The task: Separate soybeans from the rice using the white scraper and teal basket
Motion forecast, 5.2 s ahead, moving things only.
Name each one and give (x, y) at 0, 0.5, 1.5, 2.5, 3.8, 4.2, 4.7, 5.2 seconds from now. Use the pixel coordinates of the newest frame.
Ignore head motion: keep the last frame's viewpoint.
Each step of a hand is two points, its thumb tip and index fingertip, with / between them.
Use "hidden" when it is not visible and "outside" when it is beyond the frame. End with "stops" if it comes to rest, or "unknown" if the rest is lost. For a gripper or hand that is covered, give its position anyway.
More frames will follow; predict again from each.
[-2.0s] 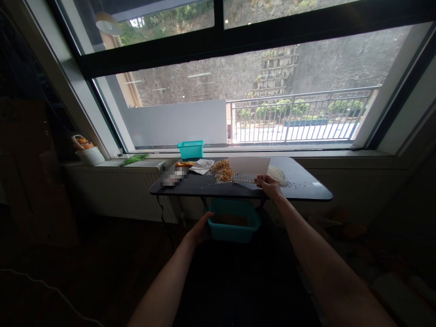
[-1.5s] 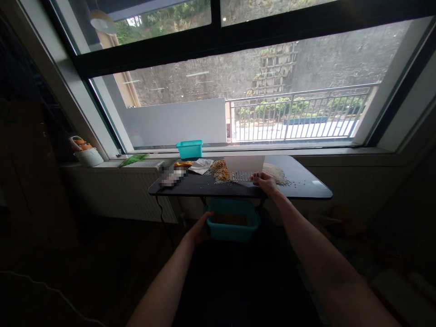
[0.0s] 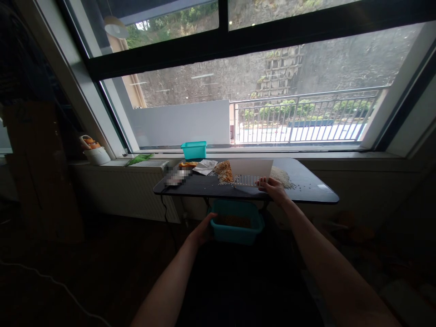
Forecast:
white slotted scraper: (251, 172) (249, 172) (246, 175) (251, 170) (242, 178) (238, 175) (230, 179) (251, 171)
right hand: (258, 180)/(260, 181) (258, 181)/(260, 182) (258, 182)/(258, 183) (256, 177)/(257, 180) (254, 185)/(253, 186) (250, 182)/(249, 183) (244, 185)/(244, 185) (257, 177)/(260, 180)

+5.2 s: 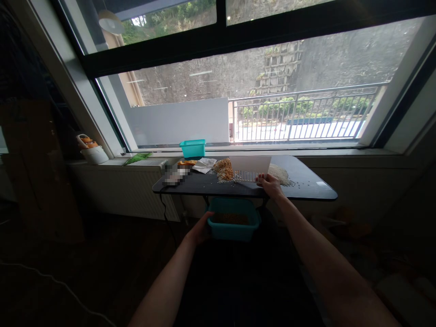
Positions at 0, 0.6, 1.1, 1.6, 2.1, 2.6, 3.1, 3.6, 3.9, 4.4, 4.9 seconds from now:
white slotted scraper: (250, 169) (248, 170) (255, 184) (241, 166) (241, 168) (241, 168) (249, 171) (241, 173) (240, 174) (249, 169) (242, 169)
right hand: (256, 175)/(259, 178) (257, 177)/(258, 180) (268, 192)/(267, 193) (249, 171)/(251, 176) (248, 173)/(252, 178) (249, 175)/(251, 179) (257, 178)/(260, 182) (252, 179)/(253, 183) (251, 180)/(252, 184) (259, 177)/(259, 180) (252, 175)/(254, 179)

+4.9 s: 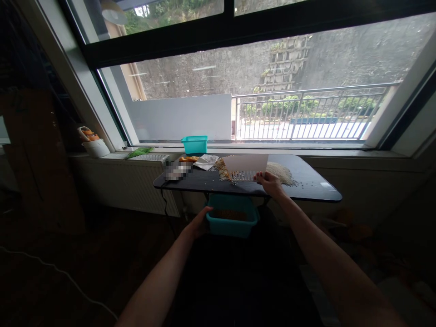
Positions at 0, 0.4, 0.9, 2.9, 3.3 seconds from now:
white slotted scraper: (245, 167) (246, 171) (219, 171) (242, 165) (235, 164)
right hand: (255, 173)/(257, 177) (256, 179)/(257, 182) (231, 178)/(232, 181) (250, 171)/(252, 176) (243, 172)/(247, 177)

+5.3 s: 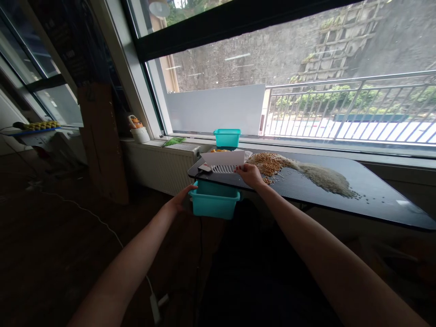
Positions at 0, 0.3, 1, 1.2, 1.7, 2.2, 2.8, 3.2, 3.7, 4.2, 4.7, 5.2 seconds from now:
white slotted scraper: (224, 162) (208, 167) (294, 166) (292, 168) (298, 169) (302, 169) (296, 170) (294, 170) (293, 169) (290, 169) (282, 174) (291, 170)
teal plastic basket: (215, 200) (213, 200) (261, 215) (265, 217) stops
left hand: (198, 188)/(201, 194) (195, 187)/(199, 193) (241, 203)/(249, 208) (245, 204)/(250, 208) stops
right hand: (236, 169)/(237, 173) (222, 172)/(224, 176) (305, 176)/(305, 179) (301, 178)/(301, 180) (308, 179)/(308, 179) (309, 177)/(310, 178) (306, 179)/(307, 179) (306, 180)/(307, 180) (307, 179)/(306, 179) (304, 180)/(303, 178) (300, 183)/(297, 181) (301, 179)/(302, 180)

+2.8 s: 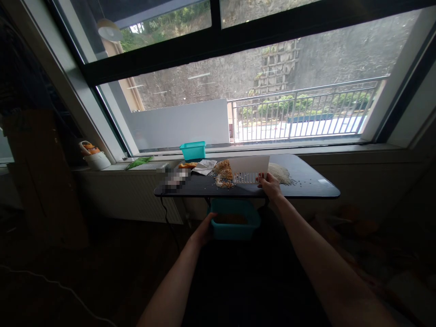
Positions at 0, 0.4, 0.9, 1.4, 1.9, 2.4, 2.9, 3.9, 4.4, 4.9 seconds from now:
white slotted scraper: (249, 170) (247, 170) (246, 170) (243, 170) (238, 176) (245, 171) (242, 171) (248, 169) (244, 172) (247, 170)
teal plastic basket: (234, 220) (234, 219) (234, 218) (233, 219) (233, 219) (232, 219) (234, 218) (237, 218) (240, 218) (244, 217)

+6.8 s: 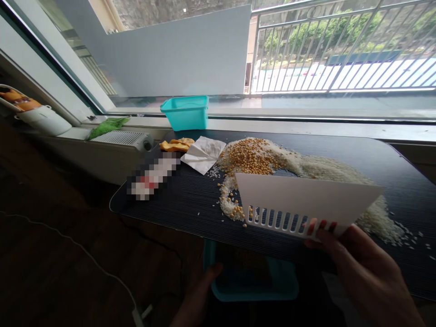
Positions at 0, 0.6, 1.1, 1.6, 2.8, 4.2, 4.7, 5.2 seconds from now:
white slotted scraper: (300, 206) (279, 207) (288, 222) (288, 201) (265, 179) (258, 160) (256, 158) (252, 165)
teal plastic basket: (251, 274) (246, 272) (247, 269) (255, 276) (231, 273) (220, 268) stops
left hand: (220, 261)/(221, 246) (213, 260)/(219, 253) (216, 258)/(220, 249) (215, 255)/(226, 255) (208, 259)/(209, 254) (207, 257)/(209, 255) stops
right hand: (315, 228)/(313, 218) (300, 230)/(298, 220) (309, 249)/(303, 236) (319, 232)/(313, 223) (290, 180)/(285, 187) (286, 159)/(278, 168) (282, 159)/(276, 168) (278, 165)/(273, 174)

